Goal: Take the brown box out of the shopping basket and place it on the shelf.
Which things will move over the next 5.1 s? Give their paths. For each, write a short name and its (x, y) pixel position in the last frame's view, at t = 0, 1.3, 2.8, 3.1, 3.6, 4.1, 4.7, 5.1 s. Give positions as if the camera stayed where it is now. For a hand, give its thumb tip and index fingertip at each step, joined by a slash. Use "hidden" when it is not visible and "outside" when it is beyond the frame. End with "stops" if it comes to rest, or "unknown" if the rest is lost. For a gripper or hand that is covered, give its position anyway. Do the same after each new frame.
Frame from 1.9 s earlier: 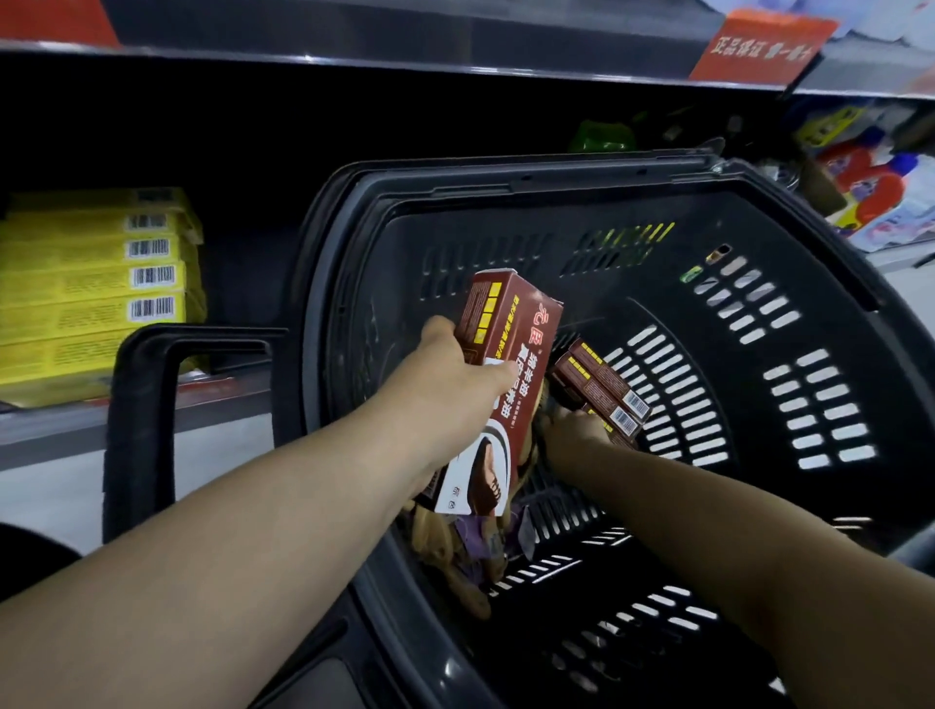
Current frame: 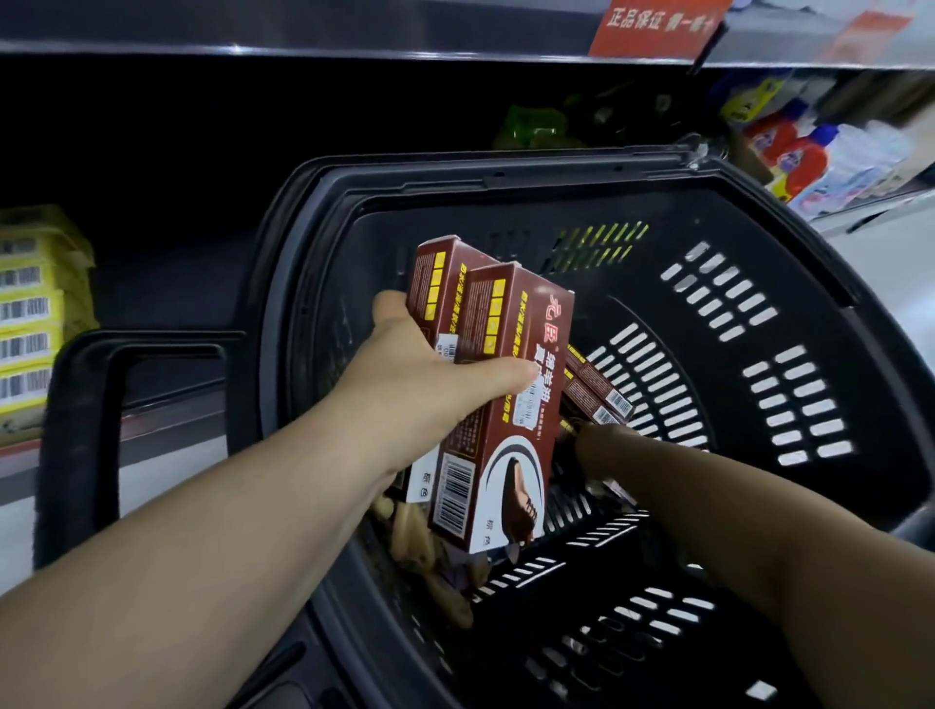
brown shoe polish box: (438, 329) outside outside outside outside outside outside outside
brown shoe polish box: (504, 406) (134, 355) outside outside outside outside outside (186, 294)
brown shoe polish box: hidden hidden (152, 281) (200, 310) (186, 348) (199, 358) (150, 355) (150, 355)
left hand: (534, 359)/(452, 308) (5, 208)/(111, 214) outside outside outside outside outside outside

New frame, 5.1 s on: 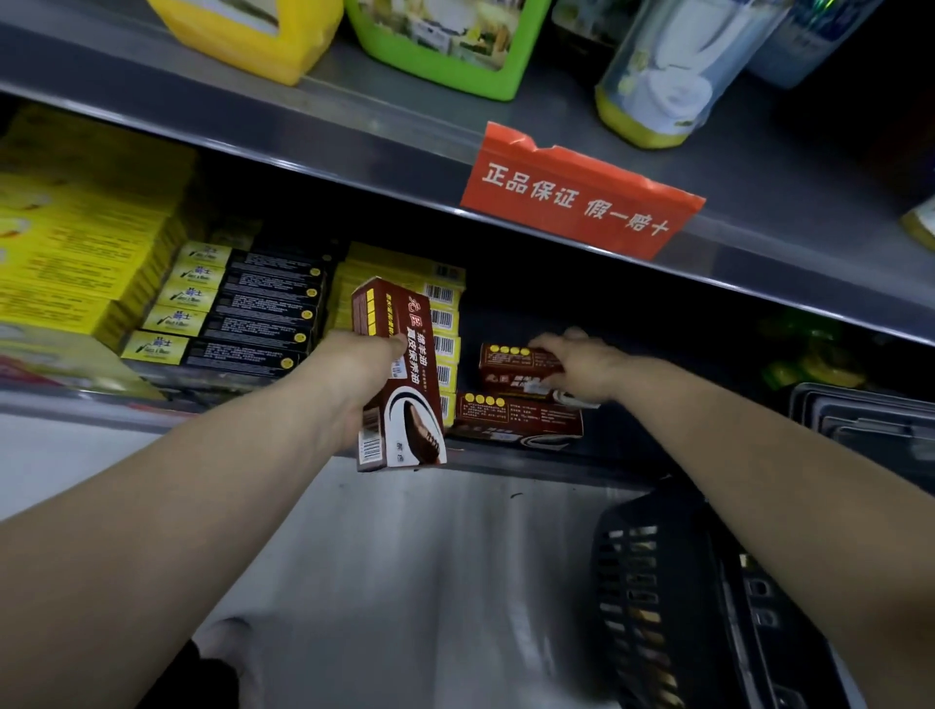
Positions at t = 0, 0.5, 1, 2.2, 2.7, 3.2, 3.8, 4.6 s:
brown shoe polish box: (400, 376) (419, 368) (508, 316) (515, 357) stops
brown shoe polish box: (529, 371) (508, 381) stops
brown shoe polish box: (817, 604) (817, 604) (817, 604) (817, 604) (817, 604) (769, 561) (911, 609) (850, 568)
brown shoe polish box: (825, 578) (825, 578) (825, 578) (825, 578) (825, 578) (825, 578) (825, 578) (801, 555)
left hand: (408, 334)/(402, 347) (417, 327)/(416, 338) (465, 344)/(460, 337) (853, 549)/(871, 499) outside (900, 570)/(898, 574) outside/(886, 543) (878, 547)/(872, 522)
right hand: (537, 382)/(526, 346) (525, 434)/(514, 365) (520, 305)/(531, 292) (890, 474)/(903, 476) (896, 599)/(888, 611) (790, 594)/(802, 572) outside/(922, 584) (798, 579)/(797, 572)

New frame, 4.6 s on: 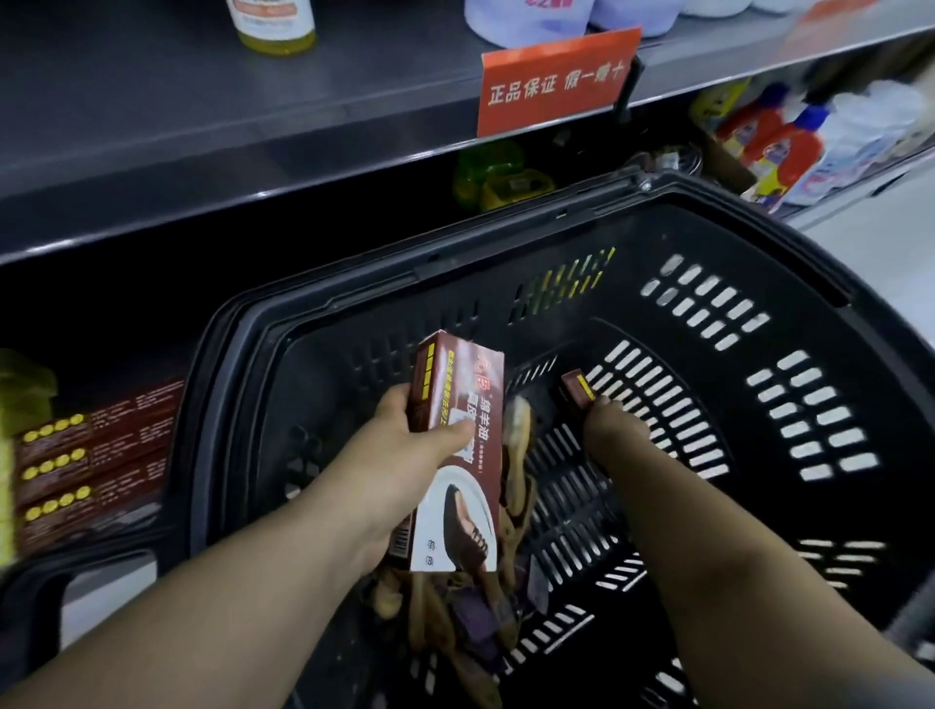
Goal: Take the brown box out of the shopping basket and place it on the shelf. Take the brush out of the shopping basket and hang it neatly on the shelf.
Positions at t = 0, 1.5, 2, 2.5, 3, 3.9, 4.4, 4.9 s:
brown shoe polish box: (453, 453) outside outside outside outside (43, 344) (74, 363) (90, 358)
brown shoe polish box: (580, 392) outside outside (101, 368) (109, 379) (97, 381) stops
right hand: (580, 418)/(587, 407) outside outside (103, 354)/(123, 318) (175, 378)/(148, 353) (69, 332)/(75, 304) (156, 356)/(176, 346) (101, 378)/(64, 372)

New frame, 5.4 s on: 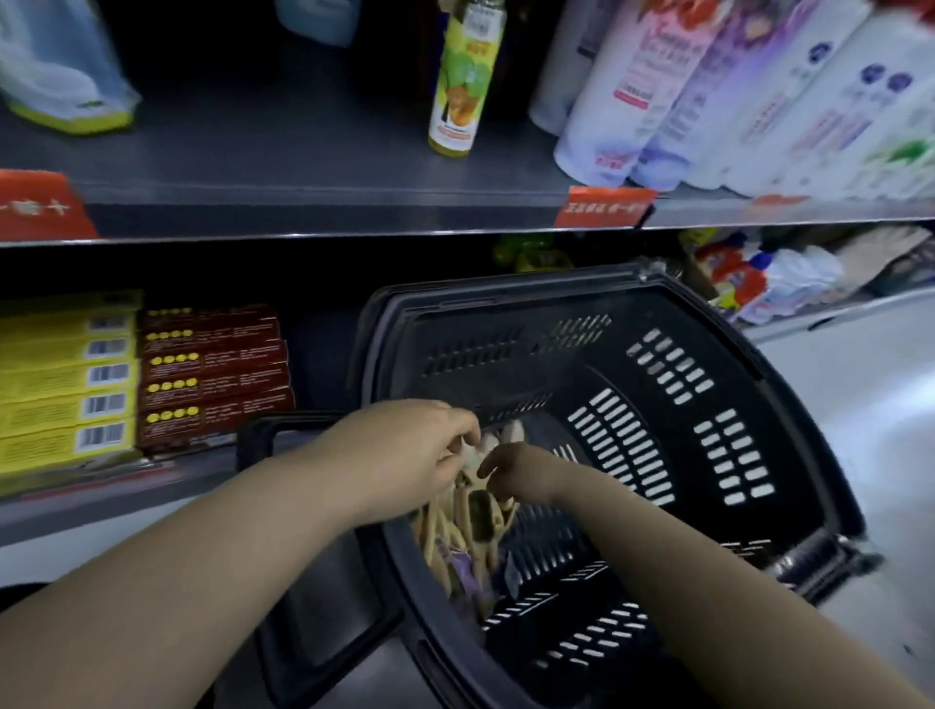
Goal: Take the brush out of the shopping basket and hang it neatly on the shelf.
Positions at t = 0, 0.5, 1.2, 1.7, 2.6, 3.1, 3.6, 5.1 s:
wooden shoe brush: hidden hidden (433, 393) (438, 386) (449, 349) (422, 314) (411, 325) (421, 345)
wooden shoe brush: hidden hidden hidden (460, 470) (488, 362) (463, 338) (447, 348) (455, 340)
wooden shoe brush: hidden hidden hidden hidden hidden hidden (414, 476) (469, 361)
left hand: (475, 444)/(493, 432) (471, 449)/(490, 428) (443, 395)/(463, 392) (456, 392)/(470, 386) (494, 404)/(490, 356) (466, 378)/(462, 343) (443, 397)/(450, 373) (498, 416)/(488, 385)
right hand: (489, 485)/(482, 475) (465, 501)/(470, 478) (439, 440)/(445, 462) (458, 487)/(444, 474) (481, 378)/(473, 373) unknown

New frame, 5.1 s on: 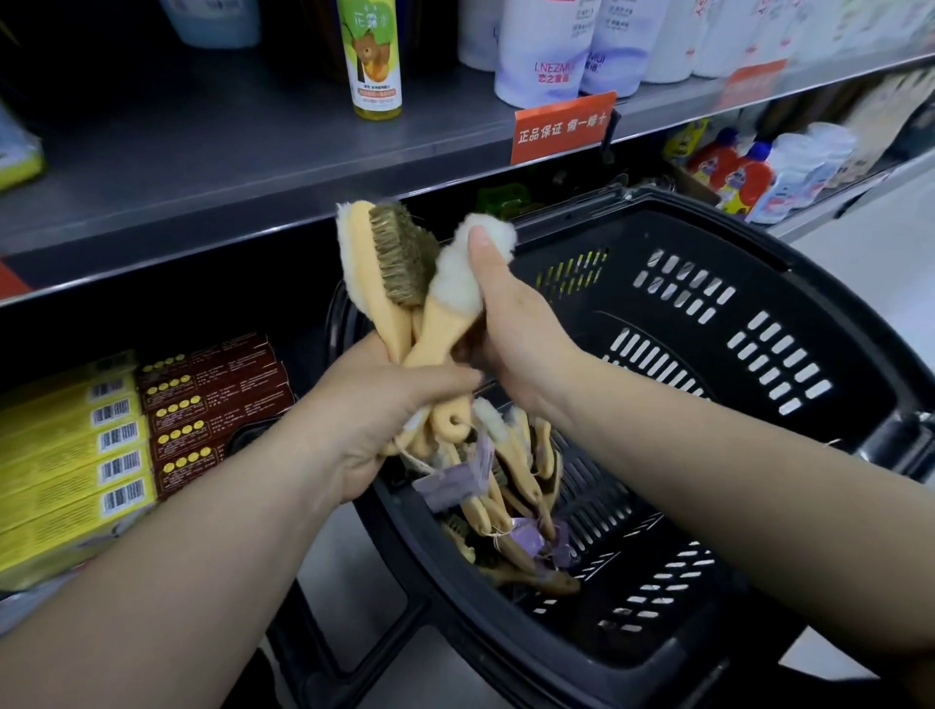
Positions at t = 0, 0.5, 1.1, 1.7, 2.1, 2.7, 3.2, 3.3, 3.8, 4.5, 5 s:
wooden shoe brush: (386, 314) (353, 303) (335, 296) (356, 304) (354, 294) (342, 301) (269, 305) (252, 304) (185, 328) (146, 409) outside
wooden shoe brush: (421, 300) (385, 288) (367, 274) (381, 285) (381, 277) (370, 273) (301, 272) (290, 267) (232, 292) (160, 358) hidden
wooden shoe brush: (447, 322) (412, 311) (397, 290) (420, 302) (418, 294) (403, 291) (331, 296) (318, 292) (267, 325) (212, 375) (50, 424)
wooden shoe brush: hidden hidden (508, 346) (483, 284) (479, 285) (454, 300) (375, 327) (359, 327) (302, 359) (269, 379) (95, 430)
wooden shoe brush: hidden hidden hidden hidden hidden hidden hidden hidden (469, 375) (284, 354) (217, 386)
left hand: (488, 368)/(472, 341) (435, 369)/(424, 336) (429, 326)/(403, 306) (450, 298)/(436, 292) (466, 325)/(438, 289) (460, 337)/(433, 307) (383, 350)/(358, 320) (367, 350)/(344, 320) (316, 374)/(269, 345) (286, 403)/(261, 379) (110, 435)/(76, 444)
right hand: (468, 232)/(427, 278) (462, 493)/(473, 477) (525, 356)/(514, 375) (470, 331)/(444, 320) (449, 315)/(423, 313) (437, 309)/(428, 322) (466, 484)/(486, 486) (469, 503)/(481, 496) (491, 448)/(458, 425) (332, 357)/(271, 382) (235, 410)/(240, 401)

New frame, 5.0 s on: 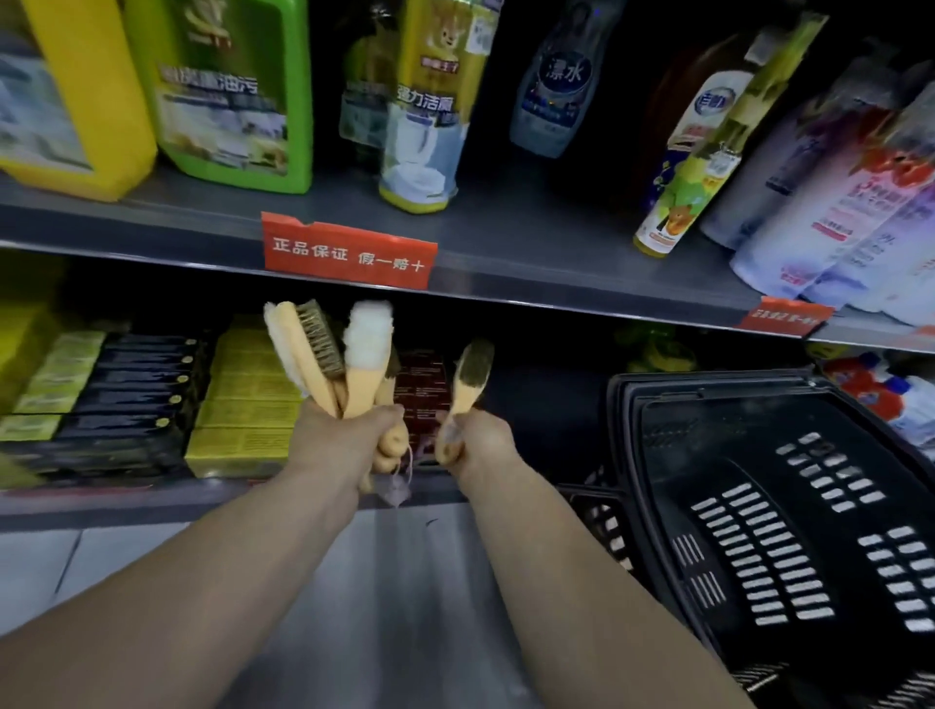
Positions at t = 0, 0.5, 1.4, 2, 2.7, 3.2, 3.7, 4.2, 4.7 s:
wooden shoe brush: (313, 373) (341, 380) (362, 379) (349, 376) (380, 378) (382, 370) (395, 371) (405, 383) (415, 385)
wooden shoe brush: hidden hidden hidden (378, 401) (410, 410) (462, 407) (506, 417) stops
wooden shoe brush: (365, 377) (390, 387) (405, 386) (389, 385) (416, 386) (420, 377) (430, 391) (437, 392) (542, 405)
wooden shoe brush: (387, 395) (408, 413) (424, 406) (516, 416) (478, 399) stops
wooden shoe brush: (465, 398) (499, 449) (461, 391) stops
left hand: (398, 404)/(371, 399) (418, 415)/(400, 412) (433, 411)/(422, 405) (408, 419)/(395, 405) (438, 422)/(424, 403) (437, 401)/(421, 395) (430, 389)/(429, 405) (443, 396)/(442, 397) (438, 383)/(444, 397)
right hand: (451, 418)/(443, 410) (498, 454)/(485, 452) (435, 413)/(409, 427) (509, 426)/(496, 430) (465, 401)/(446, 420) (478, 421)/(465, 422) (503, 434)/(501, 439) (506, 424)/(493, 429) (525, 432)/(520, 429)

